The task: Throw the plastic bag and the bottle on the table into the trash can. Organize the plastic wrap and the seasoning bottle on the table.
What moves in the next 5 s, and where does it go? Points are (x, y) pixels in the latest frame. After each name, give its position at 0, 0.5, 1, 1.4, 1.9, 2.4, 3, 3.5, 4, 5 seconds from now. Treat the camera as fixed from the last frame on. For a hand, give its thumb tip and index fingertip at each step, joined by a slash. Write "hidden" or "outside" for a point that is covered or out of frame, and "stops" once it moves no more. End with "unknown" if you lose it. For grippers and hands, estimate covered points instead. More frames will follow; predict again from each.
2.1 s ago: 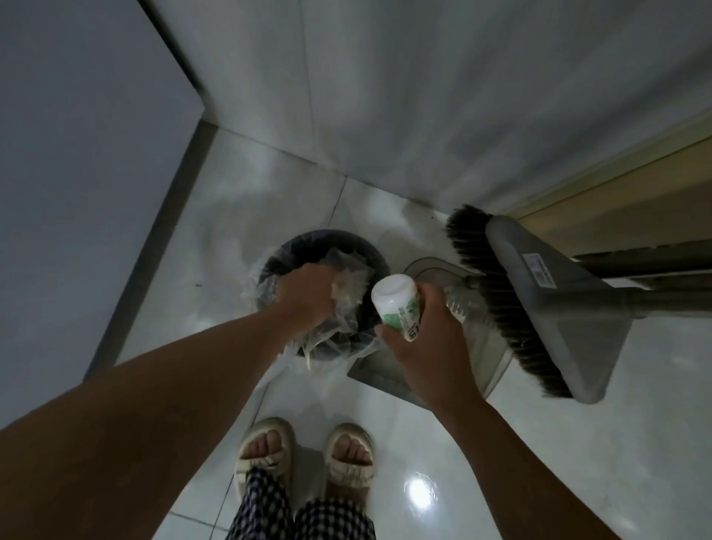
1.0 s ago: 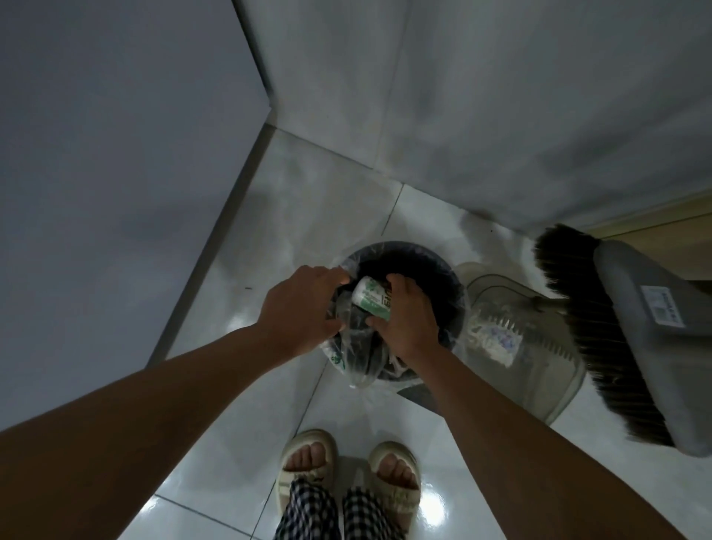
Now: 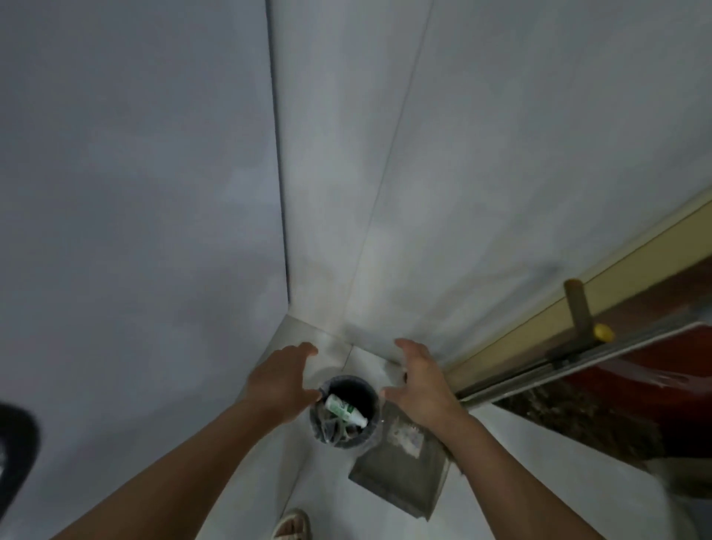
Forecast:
left hand: (325, 384)/(318, 339) (279, 500)/(251, 418) outside unknown
right hand: (377, 386)/(395, 336) (364, 479)/(372, 376) outside unknown

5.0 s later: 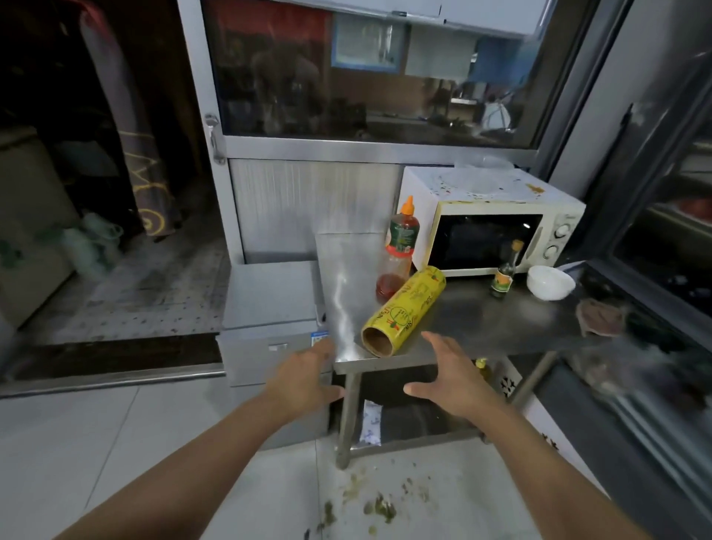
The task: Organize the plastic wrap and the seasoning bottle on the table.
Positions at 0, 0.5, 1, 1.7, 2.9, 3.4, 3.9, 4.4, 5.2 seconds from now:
yellow plastic wrap roll: (405, 311) (405, 311) (405, 309) (398, 298) (415, 263) (418, 258) (416, 256) (419, 258) (366, 209)
left hand: (343, 388)/(335, 347) (356, 340)/(355, 309) (365, 335)/(384, 299) (365, 300)/(381, 278) (402, 228)/(423, 205) (409, 228)/(429, 199) (394, 223)/(406, 201) (389, 224)/(399, 206) (356, 208)/(370, 190)
right hand: (401, 385)/(422, 327) (382, 348)/(404, 308) (369, 354)/(402, 318) (362, 329)/(393, 293) (411, 233)/(444, 213) (424, 220)/(449, 207) (413, 225)/(456, 207) (410, 227)/(452, 216) (357, 172)/(399, 168)

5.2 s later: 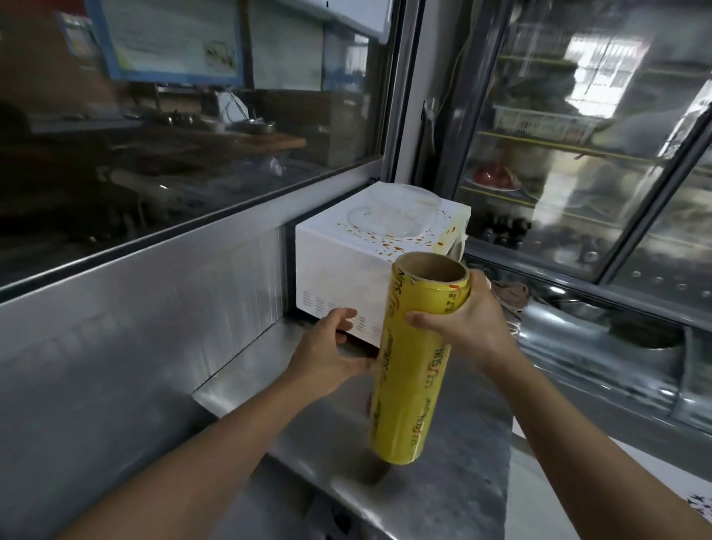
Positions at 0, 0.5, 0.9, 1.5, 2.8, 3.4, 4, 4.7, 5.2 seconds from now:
yellow plastic wrap roll: (414, 359) (305, 302) (290, 276) stops
red sauce bottle with orange cap: (398, 363) (398, 363) (398, 363) (398, 363) (398, 363) (395, 354) (286, 325) (256, 307) (255, 310)
left hand: (381, 361)/(357, 310) (320, 324)/(290, 272) (309, 289)/(277, 253) (302, 289)/(271, 267) (401, 362)/(369, 308) (419, 357)/(387, 318) (305, 322)/(271, 294) (275, 303)/(236, 278) (283, 336)/(248, 300)
right hand: (405, 318)/(445, 271) (287, 258)/(333, 225) (276, 244)/(300, 215) (273, 255)/(297, 219) (392, 307)/(427, 262) (409, 338)/(441, 297) (319, 319)/(347, 281) (302, 325)/(329, 293) (321, 329)/(357, 294)

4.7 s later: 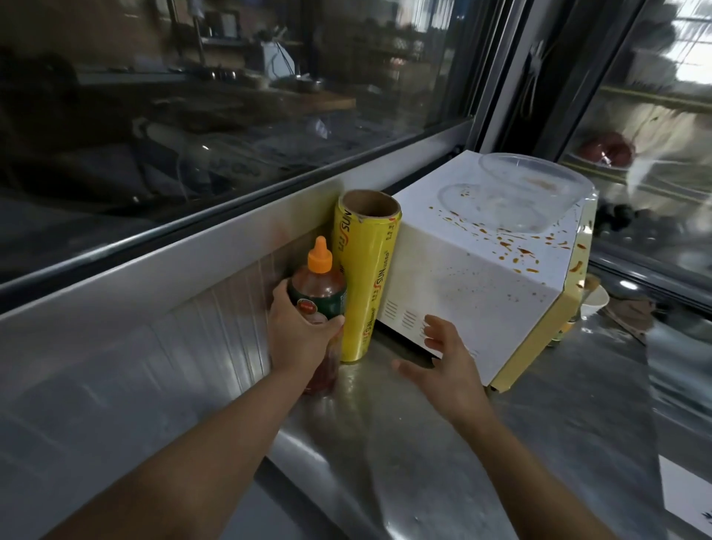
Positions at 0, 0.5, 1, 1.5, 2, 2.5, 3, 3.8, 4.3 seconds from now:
small green glass seasoning bottle: (567, 320) (567, 320) (567, 320) (567, 320) (567, 320) (572, 317) (611, 370) (398, 419) (290, 388)
left hand: (347, 319)/(296, 278) (365, 379)/(315, 317) (511, 395)/(457, 323) (650, 391)/(596, 336) (616, 362)/(580, 319) (603, 372)/(572, 329) (617, 421)/(572, 367) (371, 494)/(322, 434) (276, 477)/(232, 430)
right hand: (389, 359)/(424, 311) (429, 381)/(481, 327) (578, 405)/(635, 357) (640, 353)/(668, 324) (582, 308)/(596, 286) (581, 303)/(584, 298) (622, 348)/(623, 338) (400, 388)/(405, 372) (283, 366)/(288, 345)

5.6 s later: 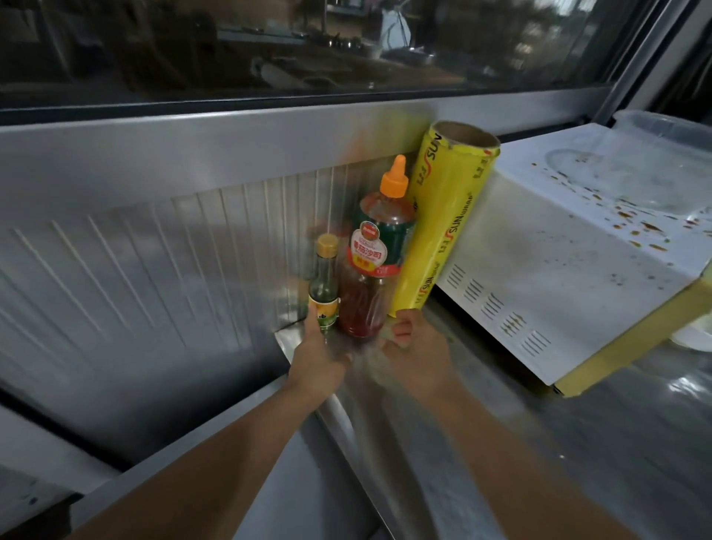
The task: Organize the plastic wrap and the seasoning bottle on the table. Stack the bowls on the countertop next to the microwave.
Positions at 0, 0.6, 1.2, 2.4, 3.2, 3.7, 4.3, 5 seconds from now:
small white bowl: (696, 332) (696, 332) (696, 332) (696, 332) (696, 332) (692, 321) outside outside
left hand: (355, 353)/(317, 296) (374, 360)/(341, 303) outside/(610, 425) outside outside outside/(701, 328) outside outside
right hand: (386, 341)/(392, 319) (429, 381)/(437, 342) outside outside outside (708, 324)/(688, 305) outside outside

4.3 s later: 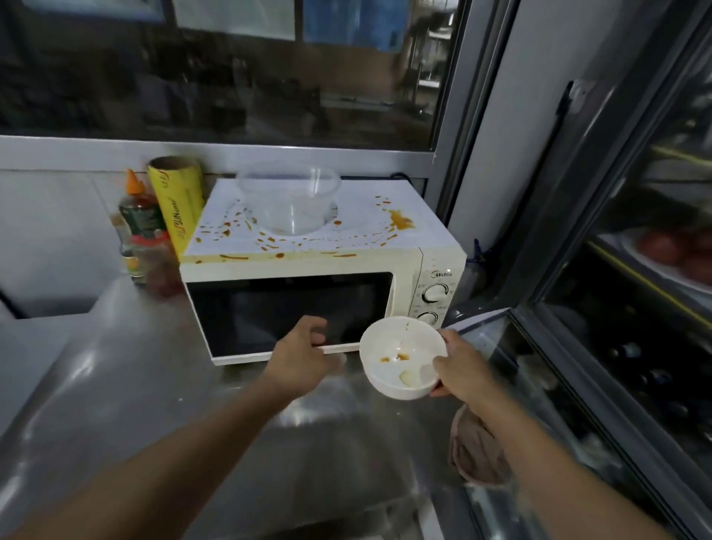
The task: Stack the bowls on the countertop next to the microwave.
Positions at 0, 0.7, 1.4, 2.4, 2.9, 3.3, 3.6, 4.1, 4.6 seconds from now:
small white bowl: (403, 357) (356, 243) (356, 231) outside outside outside (0, 366) (33, 318) (81, 298)
clear plastic bowl: (288, 198) (288, 198) (291, 198) outside outside outside (3, 380) (41, 323) (96, 306)
left hand: (345, 355)/(326, 321) (273, 196)/(237, 192) (259, 208)/(244, 198) outside outside outside outside outside (47, 303)/(54, 294)
right hand: (438, 360)/(428, 332) (398, 242)/(389, 216) (397, 229)/(386, 204) (47, 254)/(40, 226) outside (0, 372)/outside (37, 337)/(48, 322) (61, 292)/(71, 275) (103, 286)/(136, 264)

